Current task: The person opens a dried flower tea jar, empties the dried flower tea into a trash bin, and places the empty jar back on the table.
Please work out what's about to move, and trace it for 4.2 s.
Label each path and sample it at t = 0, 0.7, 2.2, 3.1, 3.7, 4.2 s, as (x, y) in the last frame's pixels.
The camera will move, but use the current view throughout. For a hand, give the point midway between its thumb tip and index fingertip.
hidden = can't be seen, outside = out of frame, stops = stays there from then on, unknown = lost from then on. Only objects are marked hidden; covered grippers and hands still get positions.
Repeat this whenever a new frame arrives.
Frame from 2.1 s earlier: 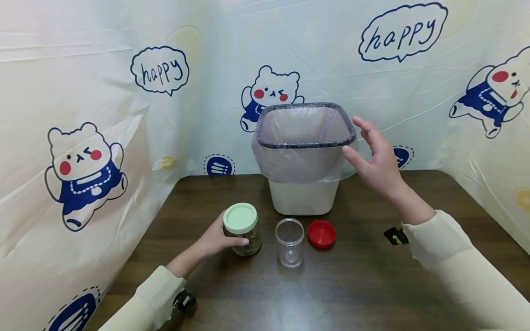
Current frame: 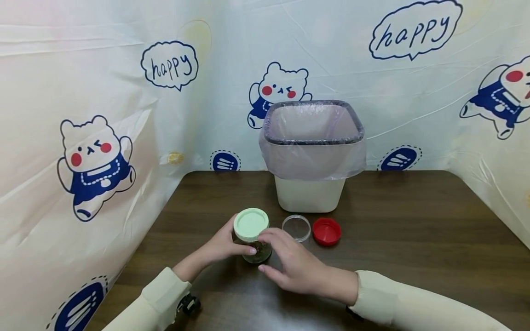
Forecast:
right hand: (250, 253) (232, 234) (228, 228) (230, 224) (229, 228) (227, 227)

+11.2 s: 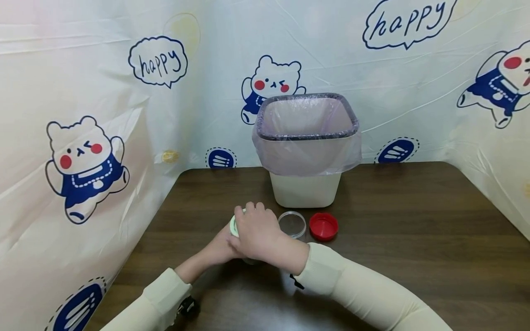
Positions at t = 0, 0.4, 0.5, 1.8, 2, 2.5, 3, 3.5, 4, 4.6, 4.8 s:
light green jar lid: (239, 223) (239, 224) (239, 224) (243, 219) (252, 210) (278, 192) (302, 191) (319, 197) (339, 203) (351, 212) (351, 218)
right hand: (226, 225) (224, 227) (223, 227) (225, 219) (234, 210) (260, 193) (286, 190) (305, 194) (325, 197) (340, 206) (338, 211)

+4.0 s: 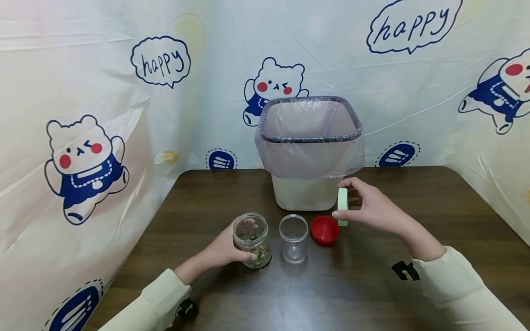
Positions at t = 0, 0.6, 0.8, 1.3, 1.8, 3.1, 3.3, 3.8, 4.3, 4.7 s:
light green jar lid: (343, 206) (355, 215) (354, 222) (350, 226) (349, 228) (346, 237) (347, 236) stops
right hand: (328, 200) (342, 209) (341, 214) (336, 221) (336, 224) (335, 240) (334, 239) (337, 231) (355, 190) (366, 153)

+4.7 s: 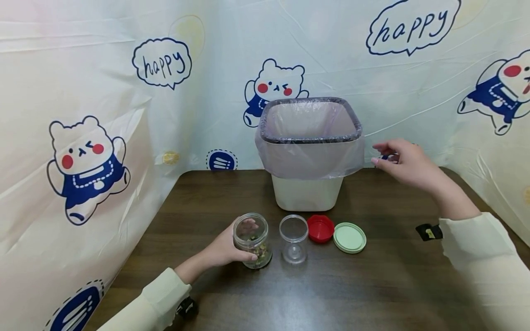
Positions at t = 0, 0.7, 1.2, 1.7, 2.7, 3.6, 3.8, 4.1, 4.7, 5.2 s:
glass jar of dried flower tea: (253, 241) (253, 241) (253, 241) (253, 241) (252, 238) (240, 197) (234, 186) (228, 167) (225, 136) (231, 112)
left hand: (248, 239) (248, 239) (248, 240) (248, 240) (247, 234) (234, 192) (228, 180) (221, 157) (221, 119) (232, 101)
right hand: (366, 154) (352, 103) (341, 103) (341, 110) stops

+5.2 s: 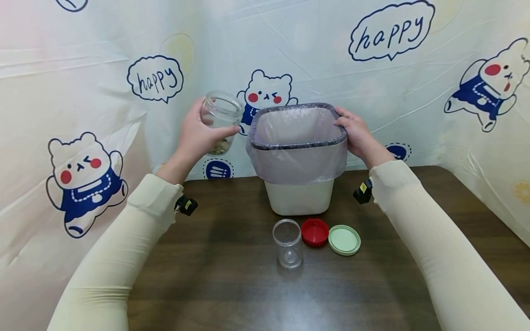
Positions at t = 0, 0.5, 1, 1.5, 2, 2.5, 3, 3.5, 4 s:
glass jar of dried flower tea: (219, 121) (230, 109) (236, 107) (242, 107) (246, 107) (250, 107) (254, 105) stops
left hand: (219, 111) (231, 106) (236, 105) (240, 106) (243, 106) (248, 108) stops

